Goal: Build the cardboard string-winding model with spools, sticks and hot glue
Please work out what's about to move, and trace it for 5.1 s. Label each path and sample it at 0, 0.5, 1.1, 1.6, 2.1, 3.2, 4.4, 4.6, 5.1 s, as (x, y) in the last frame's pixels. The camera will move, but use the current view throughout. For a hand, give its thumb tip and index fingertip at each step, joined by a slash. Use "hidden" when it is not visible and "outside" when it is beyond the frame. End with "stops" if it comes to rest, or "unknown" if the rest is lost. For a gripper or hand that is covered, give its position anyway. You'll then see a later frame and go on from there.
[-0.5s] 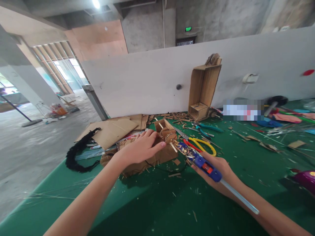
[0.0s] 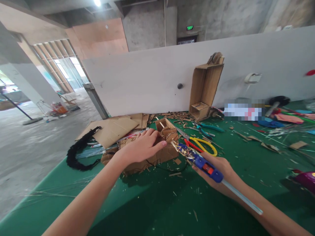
blue hot glue gun: (203, 164) (206, 161) (203, 164) (204, 164) hidden (225, 137) (229, 136) stops
small cardboard piece: (178, 161) (178, 161) (178, 161) (178, 161) (178, 161) (178, 161) (178, 160) (178, 160) (185, 147)

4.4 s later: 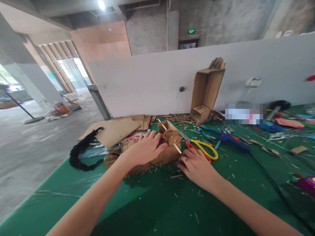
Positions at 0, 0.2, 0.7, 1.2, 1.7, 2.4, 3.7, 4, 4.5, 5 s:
cardboard winding model with stick axle and spools: (149, 159) (149, 159) (149, 160) (133, 151) stops
small cardboard piece: (179, 163) (179, 162) (186, 150) (179, 147) (178, 143) (178, 142) hidden hidden hidden hidden
left hand: (167, 145)/(161, 144) (167, 146)/(161, 143) (166, 146)/(160, 144) (164, 147)/(170, 138) (172, 147)/(172, 142) (173, 145)/(173, 142) (173, 145)/(172, 142) (174, 143)/(172, 143) (173, 144)/(172, 142) (173, 146)/(172, 143)
right hand: (180, 163)/(182, 164) (181, 163)/(182, 164) (190, 150)/(186, 150) (182, 147)/(181, 150) (181, 145)/(180, 146) (179, 144)/(182, 147) (180, 142)/(181, 141) stops

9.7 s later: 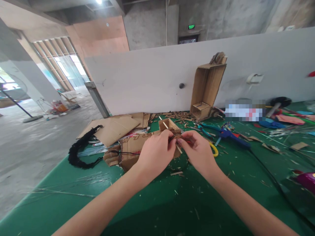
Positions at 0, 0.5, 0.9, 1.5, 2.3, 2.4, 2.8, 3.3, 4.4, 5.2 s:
cardboard winding model with stick axle and spools: (135, 149) (135, 148) (135, 148) (135, 149) (148, 150) (148, 150) (159, 163) (162, 170) (167, 172) (167, 172)
left hand: (173, 139)/(173, 141) (173, 140)/(174, 141) (173, 139)/(174, 141) (172, 142)/(173, 139) (143, 134)/(138, 132) (145, 136)/(140, 138) (154, 148)/(142, 154) (165, 148)/(159, 133) (169, 152)/(165, 138) (169, 152)/(166, 138)
right hand: (178, 139)/(181, 139) (178, 138)/(181, 139) (179, 138)/(181, 138) (178, 141)/(181, 139) (179, 155)/(180, 151) (176, 155)/(179, 148) (190, 138)/(191, 137) (188, 136)/(188, 130) (188, 136)/(188, 131) (188, 136)/(188, 133)

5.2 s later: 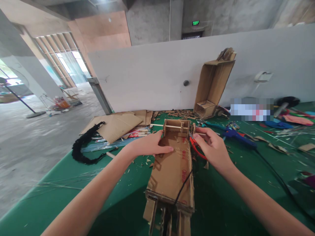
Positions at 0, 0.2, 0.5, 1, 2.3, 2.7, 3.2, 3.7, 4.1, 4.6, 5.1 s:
left hand: (175, 150)/(170, 136) (175, 150)/(170, 136) (175, 150)/(170, 136) (173, 150)/(170, 136) (174, 149)/(170, 137) (173, 149)/(170, 138) (174, 149)/(170, 139) (156, 126)/(153, 121) (160, 122)/(159, 126) (160, 122)/(158, 128) (160, 121)/(158, 129)
right hand: (194, 134)/(194, 131) (193, 134)/(194, 132) (193, 132)/(194, 134) (193, 135)/(194, 132) (191, 133)/(192, 124) stops

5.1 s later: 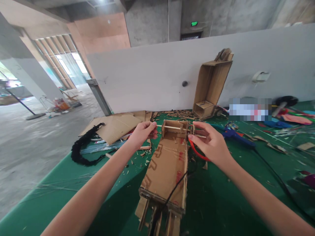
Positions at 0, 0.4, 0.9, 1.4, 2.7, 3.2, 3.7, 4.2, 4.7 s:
cardboard winding model with stick axle and spools: (166, 170) (164, 170) (165, 170) (165, 170) (172, 175) (172, 175) (168, 174) (169, 176) (171, 177)
blue hot glue gun: (234, 136) (234, 136) (234, 136) (234, 136) (234, 136) (231, 134) (235, 131) (202, 166) (196, 165)
left hand: (159, 122)/(156, 129) (159, 121)/(156, 129) (159, 122)/(157, 129) (159, 122)/(157, 129) (156, 125)/(152, 130) (155, 126)/(155, 128) (152, 125)/(151, 131) (152, 126)/(145, 134) (152, 126)/(143, 135)
right hand: (190, 135)/(192, 124) (191, 138)/(198, 131) (193, 138)/(193, 134) (193, 138)/(192, 133) (209, 135)/(206, 130) (237, 138)/(238, 132) (222, 140)/(230, 127) (207, 170)/(202, 157) (202, 169)/(199, 159)

